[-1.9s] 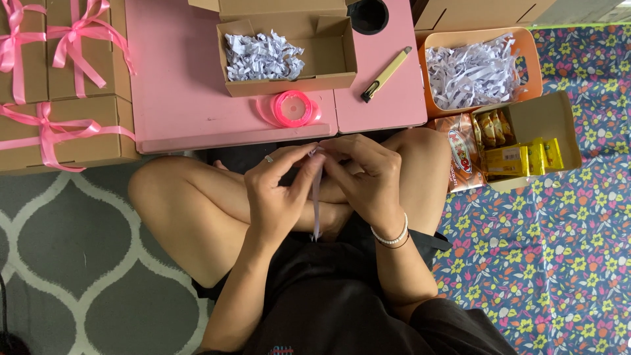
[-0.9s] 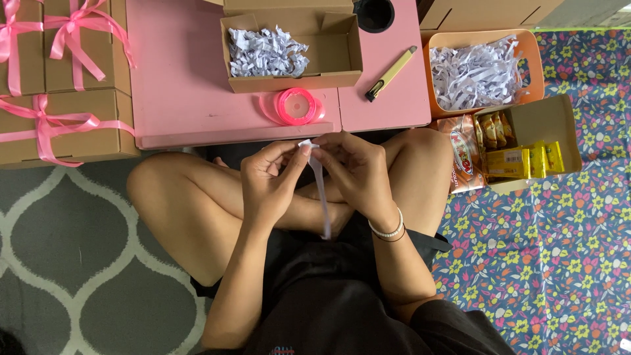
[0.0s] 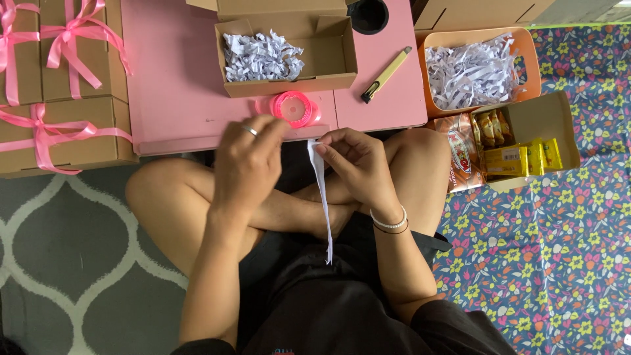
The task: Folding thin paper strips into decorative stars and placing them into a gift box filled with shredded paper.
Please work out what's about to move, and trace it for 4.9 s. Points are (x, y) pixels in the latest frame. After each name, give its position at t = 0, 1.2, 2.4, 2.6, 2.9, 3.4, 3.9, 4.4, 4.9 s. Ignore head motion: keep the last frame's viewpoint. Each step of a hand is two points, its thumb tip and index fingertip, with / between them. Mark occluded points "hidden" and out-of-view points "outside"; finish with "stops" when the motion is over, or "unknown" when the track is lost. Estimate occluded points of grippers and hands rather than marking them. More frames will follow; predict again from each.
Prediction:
white paper strip: (322, 195) (320, 192) (312, 180) (310, 177) (312, 173) (311, 170) (313, 160) (308, 163) (307, 154)
left hand: (277, 129)/(287, 129) (308, 138)/(314, 146) (311, 138)/(313, 138) (306, 135)/(310, 137) (311, 138)/(315, 136) (309, 139)/(313, 137) (314, 141)/(311, 133) (306, 138)/(310, 137) (303, 139)/(307, 140)

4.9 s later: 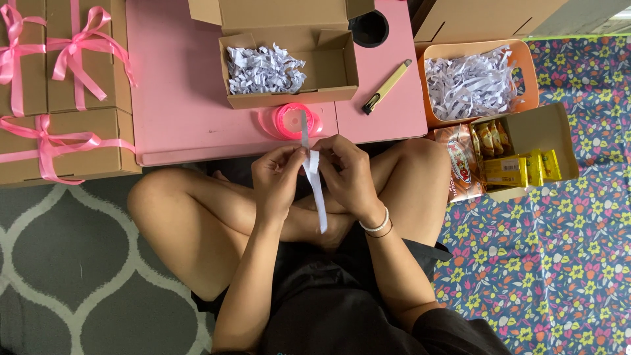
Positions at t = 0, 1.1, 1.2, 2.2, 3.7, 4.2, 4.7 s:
white paper strip: (308, 166) (303, 153) (304, 158) (301, 153) (303, 149) (305, 145) (307, 145)

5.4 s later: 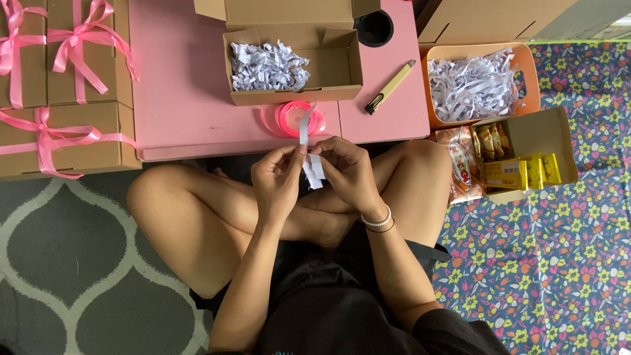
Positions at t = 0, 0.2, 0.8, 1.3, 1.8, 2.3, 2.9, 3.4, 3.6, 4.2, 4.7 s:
white paper strip: (304, 140) (305, 139) (310, 138) (304, 133) (303, 129) (303, 127) (303, 120) (248, 90) (156, 80) (206, 83) (206, 83)
white paper strip: (317, 168) (318, 165) (314, 168) (311, 168) (312, 166) (311, 167) (314, 162) (339, 156) (338, 152) (314, 171) (339, 156)
left hand: (304, 148)/(310, 150) (305, 148)/(310, 149) (309, 153)/(311, 151) (310, 150)/(311, 146) (303, 149)/(307, 146) (302, 151)/(307, 148) (302, 147)/(303, 141) (240, 120)/(240, 113) (173, 99)/(174, 93) (295, 186)/(301, 144) (341, 196)/(359, 139)
right hand: (313, 157)/(312, 154) (310, 158)/(310, 149) (314, 158)/(314, 154) (312, 156)/(312, 150) (310, 158)/(309, 148) (307, 159)/(307, 148) (312, 155)/(311, 147) (354, 140)/(342, 137) (343, 134)/(344, 120) (349, 133)/(353, 111) (363, 135)/(334, 102)

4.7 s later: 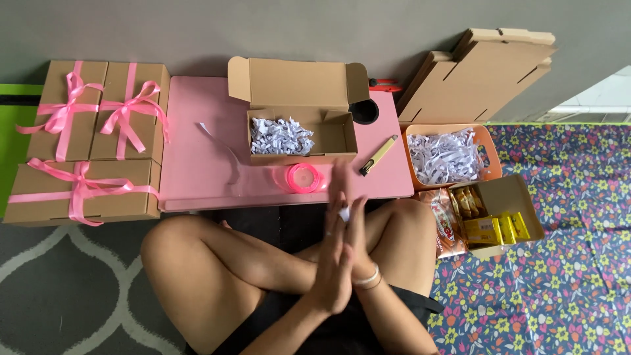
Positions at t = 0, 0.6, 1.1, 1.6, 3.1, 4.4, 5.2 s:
white paper strip: (226, 149) (226, 149) (226, 149) (240, 161) hidden (307, 227) hidden
left hand: (352, 247)/(361, 200) (349, 261)/(345, 196) (261, 191)/(248, 171) (234, 175)/(235, 167) (329, 233)/(316, 200) (293, 190)/(283, 169) (275, 148)/(279, 148)
right hand: (363, 197)/(336, 170) (366, 190)/(326, 163) (294, 250)/(284, 233) (319, 147)/(314, 128) (344, 232)/(344, 195) (304, 234)/(297, 230) (334, 144)/(329, 141)

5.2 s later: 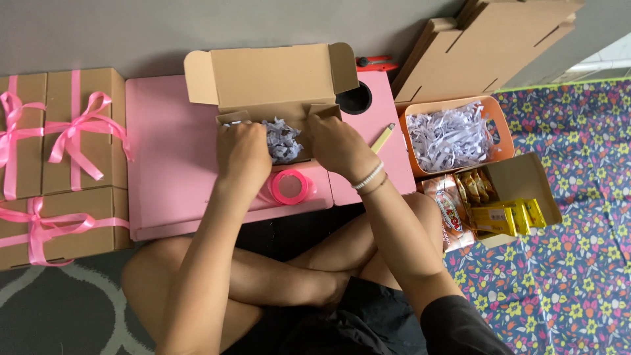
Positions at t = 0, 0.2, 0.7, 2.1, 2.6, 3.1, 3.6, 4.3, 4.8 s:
white paper strip: hidden hidden hidden (455, 118) (334, 175) hidden hidden hidden hidden
left hand: (254, 146)/(259, 145) (264, 147)/(263, 134) (271, 154)/(273, 140) (398, 218)/(368, 172) (350, 183)/(357, 159) (348, 193)/(345, 167) (348, 202)/(337, 179) (332, 217)/(342, 156) (411, 298)/(369, 223)
right hand: (320, 136)/(314, 132) (307, 135)/(299, 130) (452, 121)/(455, 113) (443, 136)/(451, 139) (357, 167)/(343, 164) (346, 169)/(335, 159) (341, 180)/(338, 141) (374, 211)/(326, 184) (434, 183)/(387, 132)

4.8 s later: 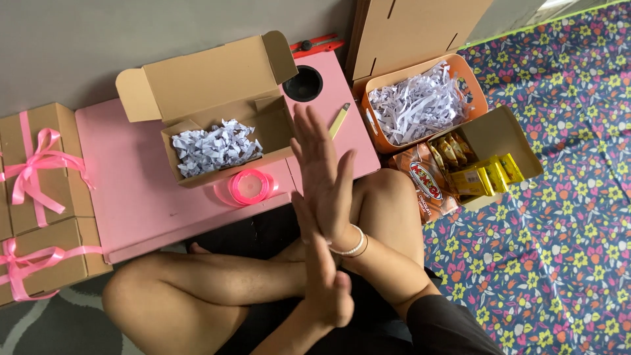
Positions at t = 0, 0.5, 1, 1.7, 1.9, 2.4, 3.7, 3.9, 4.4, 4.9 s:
left hand: (338, 274)/(306, 204) (111, 242)/(93, 186) (269, 192)/(263, 159) (257, 139)/(256, 126) (266, 150)/(264, 142) (295, 167)/(299, 164) (297, 176)/(297, 168) (297, 176)/(297, 167) (293, 176)/(292, 167) (285, 183)/(282, 172)
right hand: (353, 154)/(306, 108) (212, 284)/(190, 222) (257, 181)/(242, 155) (403, 82)/(405, 69) (416, 84)/(410, 75) (383, 105)/(382, 104) (419, 81)/(415, 76) (425, 80)/(417, 73) (371, 39)/(375, 19) (352, 36)/(348, 27)

